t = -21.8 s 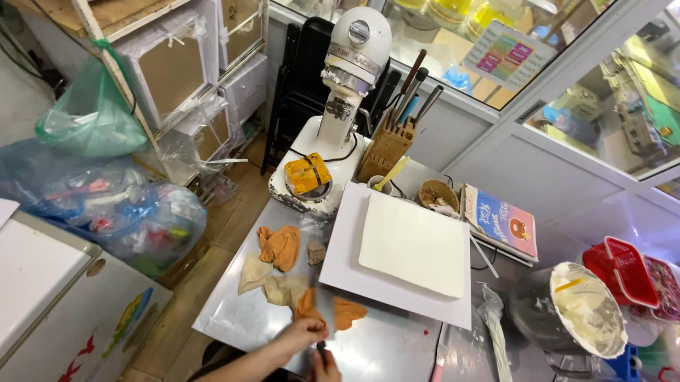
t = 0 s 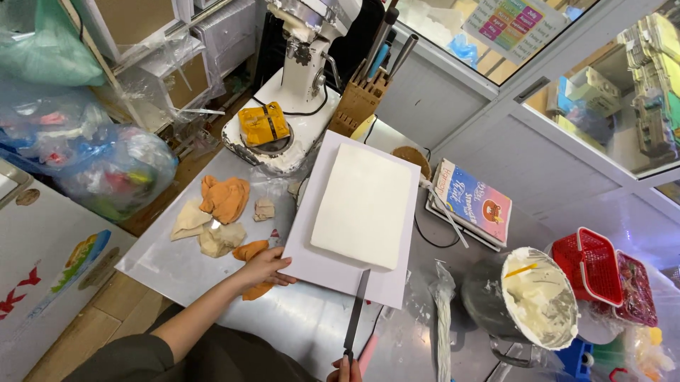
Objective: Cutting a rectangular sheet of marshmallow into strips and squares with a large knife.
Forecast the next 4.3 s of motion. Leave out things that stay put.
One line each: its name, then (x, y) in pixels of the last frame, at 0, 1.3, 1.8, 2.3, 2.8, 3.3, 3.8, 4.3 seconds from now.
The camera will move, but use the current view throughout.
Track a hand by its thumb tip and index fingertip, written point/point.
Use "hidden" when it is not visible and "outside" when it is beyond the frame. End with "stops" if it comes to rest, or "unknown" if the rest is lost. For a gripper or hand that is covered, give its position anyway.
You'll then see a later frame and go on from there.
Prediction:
long serrated knife with black handle: (356, 315) (359, 311) (361, 309) (357, 315) (349, 307) (348, 306) (348, 308) (336, 304)
left hand: (290, 258)/(295, 260) (290, 254)/(295, 254) (291, 255)/(295, 255) (291, 255)/(295, 255) (297, 263)/(300, 263) (297, 263)/(300, 262) (298, 265)/(302, 263) (306, 271)/(309, 268)
right hand: (348, 357)/(338, 365) (352, 353)/(342, 363) (353, 352)/(341, 362) (351, 354)/(342, 364) (344, 352)/(333, 363) (344, 349)/(333, 361) (343, 350)/(333, 362) (337, 349)/(328, 361)

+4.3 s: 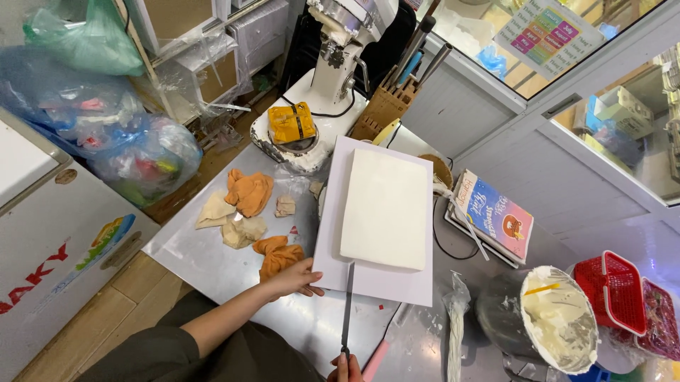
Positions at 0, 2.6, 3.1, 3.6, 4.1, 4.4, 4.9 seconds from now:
long serrated knife with black handle: (347, 308) hidden hidden (353, 259) (335, 250) (338, 246) (341, 231)
white rectangular marshmallow sheet: (385, 209) (379, 210) (371, 218) (369, 230) stops
white rectangular cake board: (377, 222) (364, 223) (357, 231) (355, 243) (351, 237) stops
left hand: (321, 273)/(324, 270) (298, 241)/(315, 245) (295, 251)/(306, 252) (291, 235)/(291, 233) (281, 230)/(284, 233) stops

